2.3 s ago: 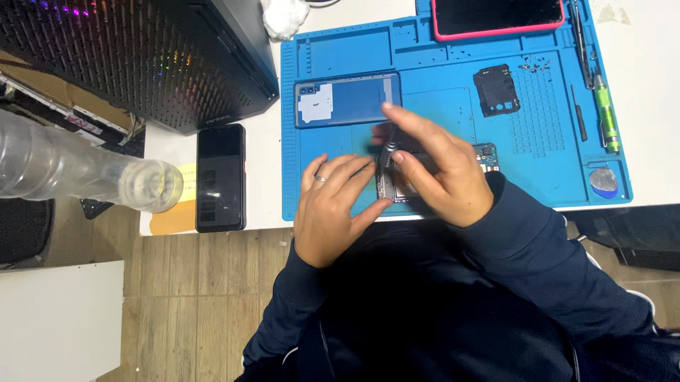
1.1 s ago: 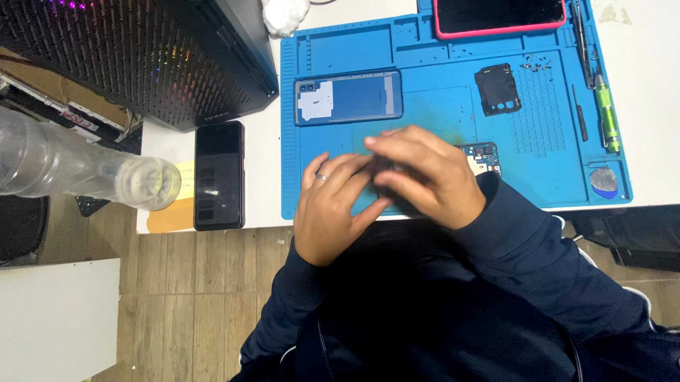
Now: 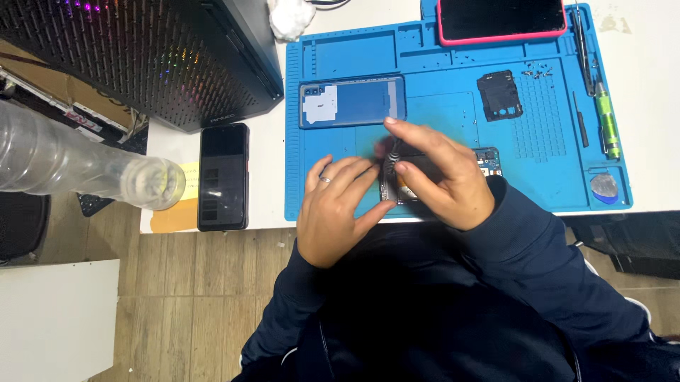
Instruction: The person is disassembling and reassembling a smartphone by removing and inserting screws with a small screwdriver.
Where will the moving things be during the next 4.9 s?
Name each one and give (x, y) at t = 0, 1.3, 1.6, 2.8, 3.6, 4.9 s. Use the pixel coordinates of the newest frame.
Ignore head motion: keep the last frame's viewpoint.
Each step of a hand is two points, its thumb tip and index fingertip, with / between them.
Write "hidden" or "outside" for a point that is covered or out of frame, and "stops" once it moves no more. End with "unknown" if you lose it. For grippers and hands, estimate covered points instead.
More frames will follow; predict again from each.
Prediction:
dark precision screwdriver: (393, 155) (389, 162) (433, 126) (442, 126) (448, 139) (447, 139)
left hand: (394, 202)/(378, 171) (393, 205)/(378, 173) (356, 178)/(351, 152) (341, 145)/(343, 144) (384, 194)/(384, 196) (384, 200)/(389, 200)
right hand: (393, 165)/(384, 128) (384, 176)/(381, 130) (428, 139)/(463, 76) (436, 139)/(464, 81) (444, 149)/(473, 92) (442, 149)/(469, 92)

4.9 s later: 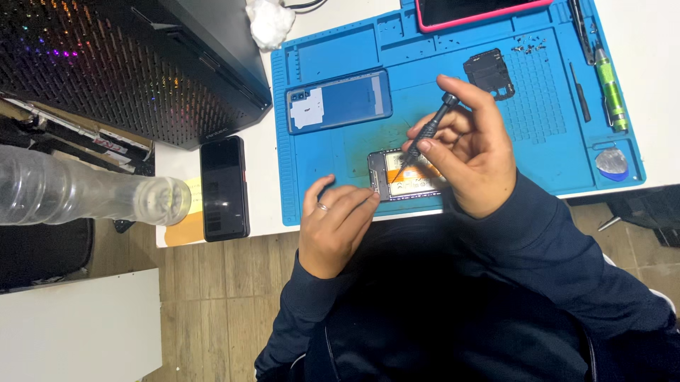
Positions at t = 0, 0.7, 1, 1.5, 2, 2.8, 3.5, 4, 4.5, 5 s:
dark precision screwdriver: (426, 134) (400, 157) (394, 160) (393, 162) (395, 160) (392, 162) (385, 178) (380, 180) stops
right hand: (422, 144)/(442, 84) (395, 174)/(402, 115) (389, 178)/(392, 124) (389, 178)/(393, 125) (390, 179)/(395, 125) (389, 179)/(391, 126) (381, 189)/(373, 151) (386, 183)/(368, 152) (372, 195)/(361, 155) (379, 187)/(360, 161)

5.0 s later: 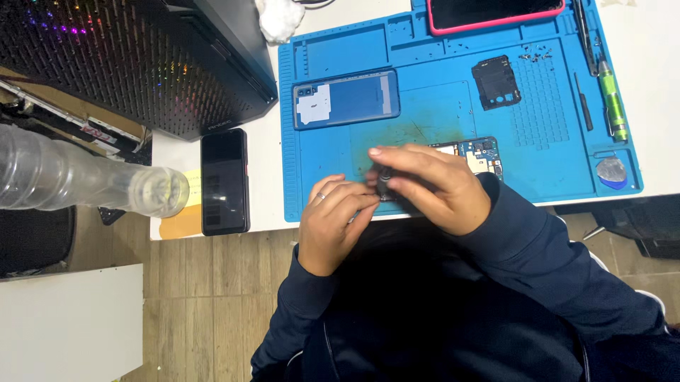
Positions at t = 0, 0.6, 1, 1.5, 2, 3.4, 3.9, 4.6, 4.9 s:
dark precision screwdriver: (385, 178) (384, 174) (385, 177) (385, 174) (384, 180) (437, 134) (457, 129) stops
left hand: (379, 201)/(377, 200) (378, 203)/(378, 201) (379, 202)/(378, 200) (378, 203)/(376, 202) (379, 202)/(377, 201) (354, 185)/(356, 176) (343, 155)/(346, 152) (369, 170)/(368, 171) (392, 197)/(396, 196)
right hand: (387, 183)/(370, 156) (386, 179)/(366, 148) (384, 182)/(369, 152) (381, 185)/(369, 152) (389, 182)/(370, 158) (439, 141)/(463, 83) (460, 137)/(489, 75) (458, 137)/(484, 78) (455, 137)/(481, 77)

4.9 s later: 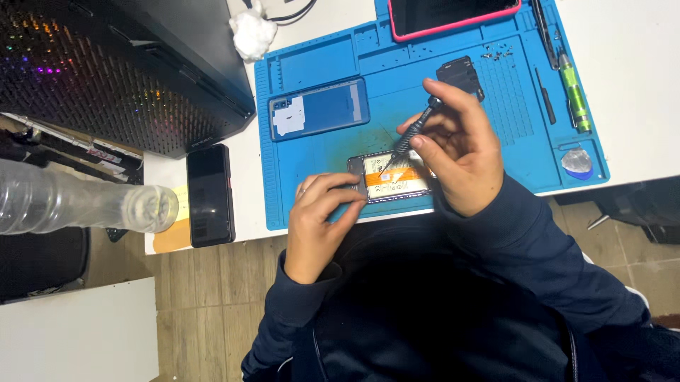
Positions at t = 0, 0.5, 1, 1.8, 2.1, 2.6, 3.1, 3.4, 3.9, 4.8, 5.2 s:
dark precision screwdriver: (410, 135) (408, 135) (408, 134) (408, 134) (407, 135) (401, 139) (386, 156) (376, 166) (377, 165) (379, 163) (377, 168)
right hand: (412, 140)/(430, 81) (411, 140)/(427, 85) (411, 141)/(427, 83) (409, 140)/(425, 84) (408, 141)/(423, 86) (400, 147)/(413, 92) (383, 164)/(389, 114) (374, 178)/(371, 136) (372, 177)/(369, 136) (374, 173)/(371, 131) (376, 174)/(374, 137)

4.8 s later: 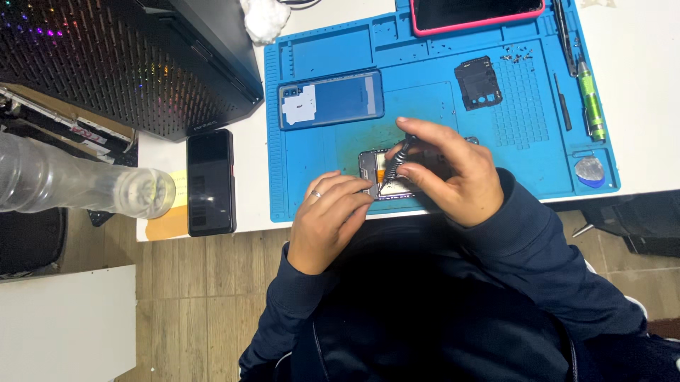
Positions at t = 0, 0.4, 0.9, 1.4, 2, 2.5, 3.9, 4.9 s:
dark precision screwdriver: (398, 158) (396, 164) (395, 164) (397, 161) (396, 162) (396, 162) (382, 171) (382, 168)
right hand: (391, 168)/(393, 125) (393, 170)/(396, 131) (395, 171)/(394, 132) (396, 170)/(399, 129) (395, 171)/(397, 130) (395, 172)/(396, 133) (381, 179)/(371, 148) (381, 179)/(374, 139)

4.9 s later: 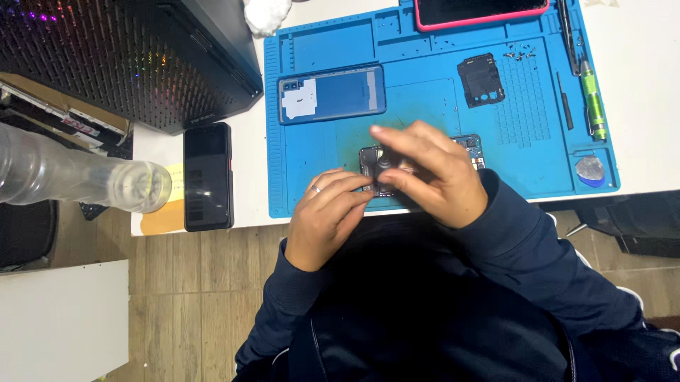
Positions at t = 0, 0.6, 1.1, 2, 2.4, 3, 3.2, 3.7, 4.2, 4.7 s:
dark precision screwdriver: (384, 163) (382, 168) (382, 166) (380, 169) (386, 165) (378, 174) (383, 162) (571, 106) (544, 110) (399, 100)
left hand: (368, 197)/(372, 195) (367, 198)/(371, 195) (369, 197)/(371, 195) (368, 197)/(370, 195) (368, 198)/(371, 196) (367, 197)/(370, 194) (368, 198)/(372, 195) (332, 187)/(337, 177) (381, 201)/(370, 140) (383, 204)/(361, 136)
right hand: (382, 175)/(376, 134) (380, 178)/(371, 144) (385, 170)/(370, 142) (385, 175)/(369, 143) (379, 179)/(379, 137) (377, 181)/(364, 148) (375, 177)/(376, 132) (569, 103)/(659, 62) (543, 105)/(604, 56) (390, 111)/(402, 52)

